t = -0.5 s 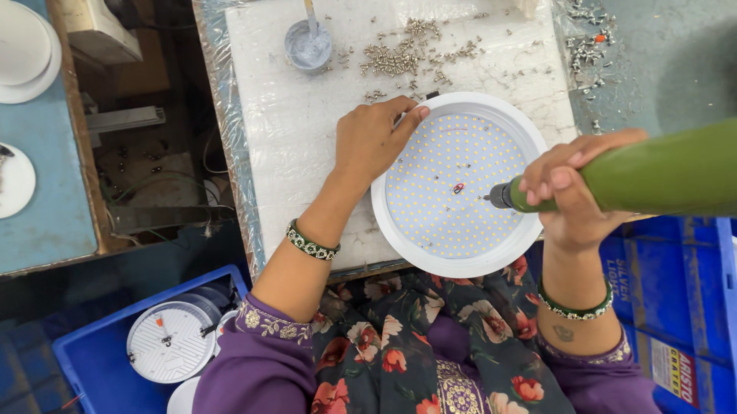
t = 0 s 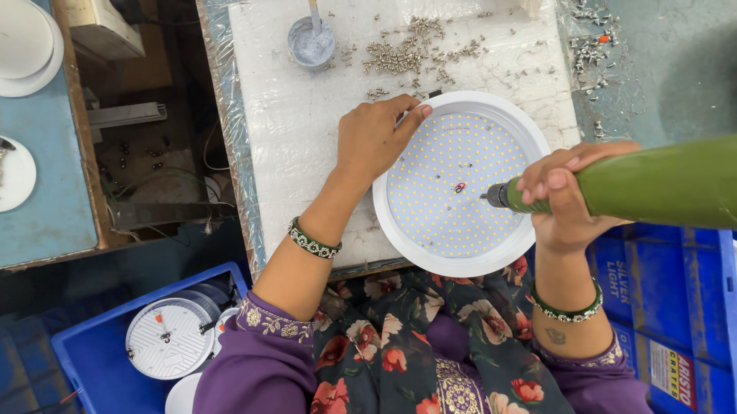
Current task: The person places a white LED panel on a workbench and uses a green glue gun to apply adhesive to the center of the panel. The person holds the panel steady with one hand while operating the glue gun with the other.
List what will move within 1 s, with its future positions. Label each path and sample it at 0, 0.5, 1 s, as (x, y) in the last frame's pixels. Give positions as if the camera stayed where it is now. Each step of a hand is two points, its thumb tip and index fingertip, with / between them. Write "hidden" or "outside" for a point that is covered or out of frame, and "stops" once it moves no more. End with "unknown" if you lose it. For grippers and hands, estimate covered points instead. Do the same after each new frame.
green electric screwdriver: (628, 186) (625, 171) (621, 145)
right hand: (554, 167)/(578, 171) (546, 174)/(565, 166) (524, 155)/(546, 147)

